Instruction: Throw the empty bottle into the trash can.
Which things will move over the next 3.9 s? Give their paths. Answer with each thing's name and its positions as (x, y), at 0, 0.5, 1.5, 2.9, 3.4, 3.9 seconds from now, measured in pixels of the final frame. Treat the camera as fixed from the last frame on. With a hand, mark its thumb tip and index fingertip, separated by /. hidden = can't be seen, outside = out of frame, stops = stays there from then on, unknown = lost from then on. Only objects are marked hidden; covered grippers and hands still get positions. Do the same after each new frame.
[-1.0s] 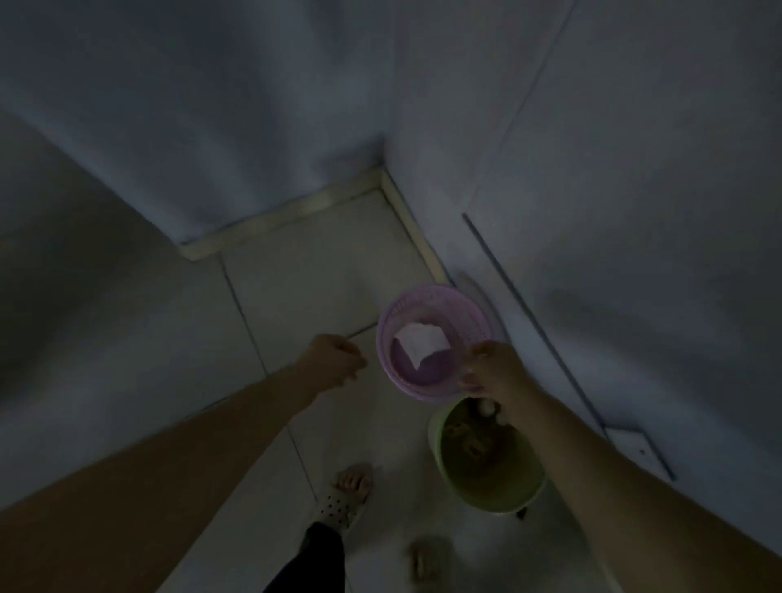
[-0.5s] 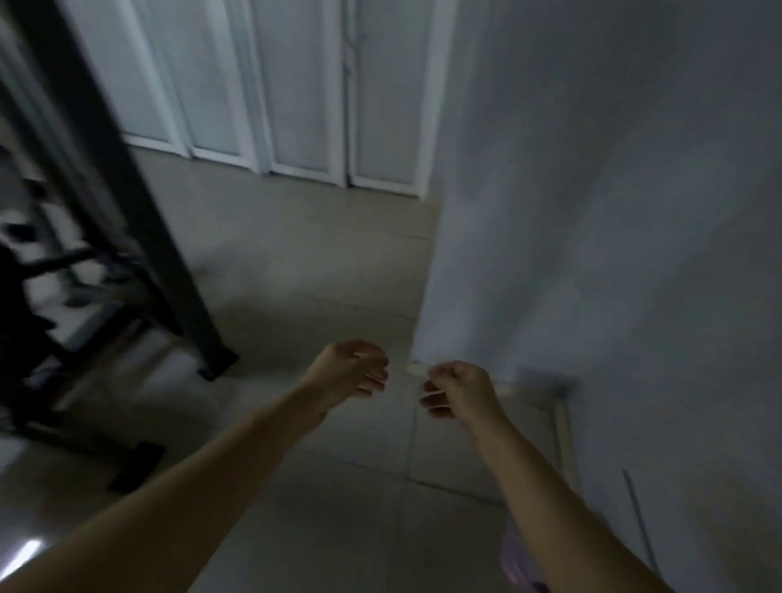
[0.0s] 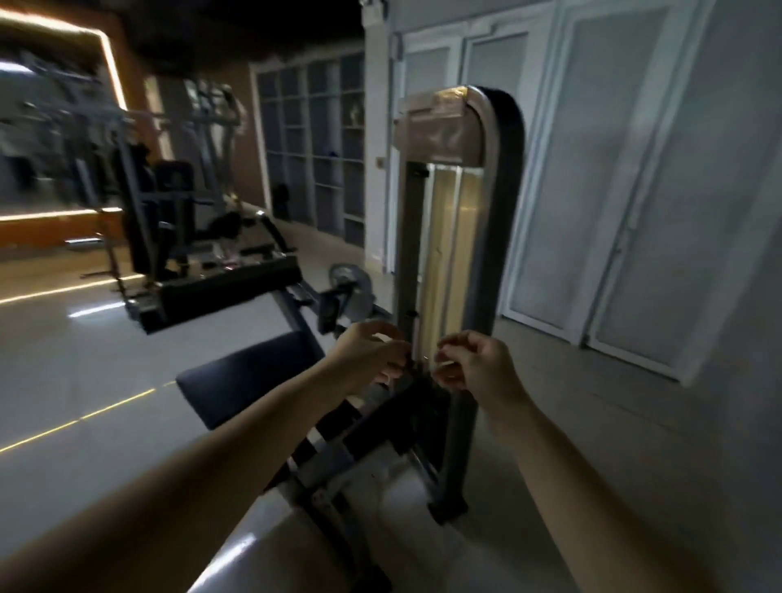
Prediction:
clear pinkish plastic bottle: (225, 251) (225, 251) (227, 253) (601, 492) outside hidden
black cloth: (225, 226) (225, 226) (233, 223) (662, 446) outside outside
left hand: (405, 346)/(405, 346) (228, 254)/(228, 253) (230, 224)/(227, 226) (635, 439)/(628, 435) outside outside
right hand: (447, 351)/(439, 351) (270, 249)/(265, 247) (211, 252)/(231, 249) (558, 496)/(596, 480) outside outside

